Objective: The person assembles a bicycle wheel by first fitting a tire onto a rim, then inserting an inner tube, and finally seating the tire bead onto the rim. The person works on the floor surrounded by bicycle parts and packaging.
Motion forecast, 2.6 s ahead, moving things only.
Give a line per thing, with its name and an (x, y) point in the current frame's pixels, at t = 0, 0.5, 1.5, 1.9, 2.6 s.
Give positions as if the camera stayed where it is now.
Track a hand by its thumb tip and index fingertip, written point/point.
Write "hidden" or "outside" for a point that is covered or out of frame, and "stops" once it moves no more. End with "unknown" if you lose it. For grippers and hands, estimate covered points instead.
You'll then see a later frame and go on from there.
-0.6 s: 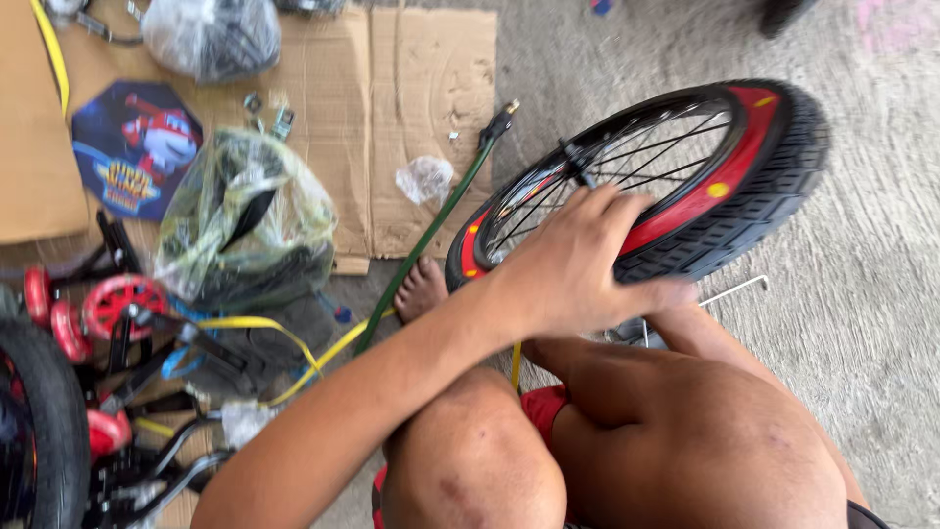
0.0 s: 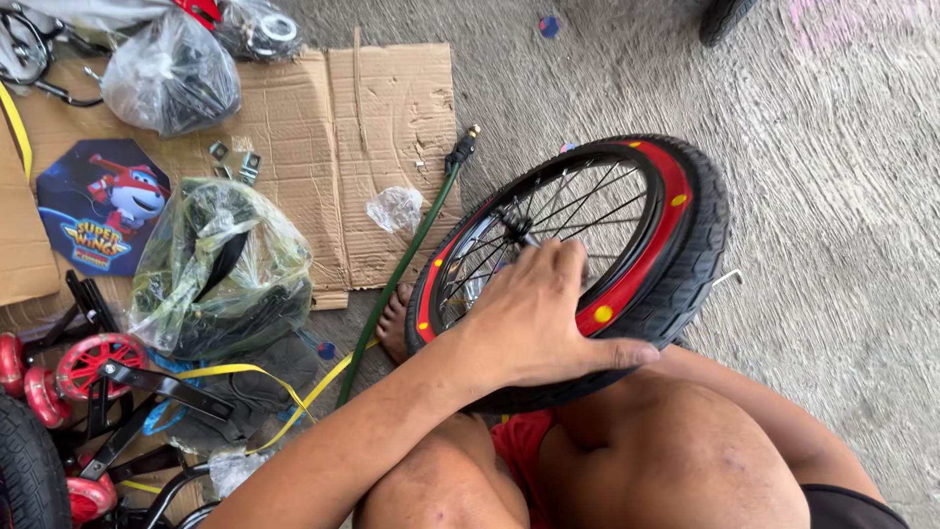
small bicycle wheel with black tire and red rim: (561, 267) (545, 274) (449, 214) (419, 207) (373, 228)
left hand: (649, 363)/(571, 248) (639, 367)/(583, 248) (511, 285)/(509, 258) (542, 313)/(453, 242) (464, 318)/(427, 272)
right hand: (608, 353)/(589, 342) (589, 297)/(571, 298) (563, 224)/(544, 217) (533, 211)/(519, 183) (428, 123)/(412, 152)

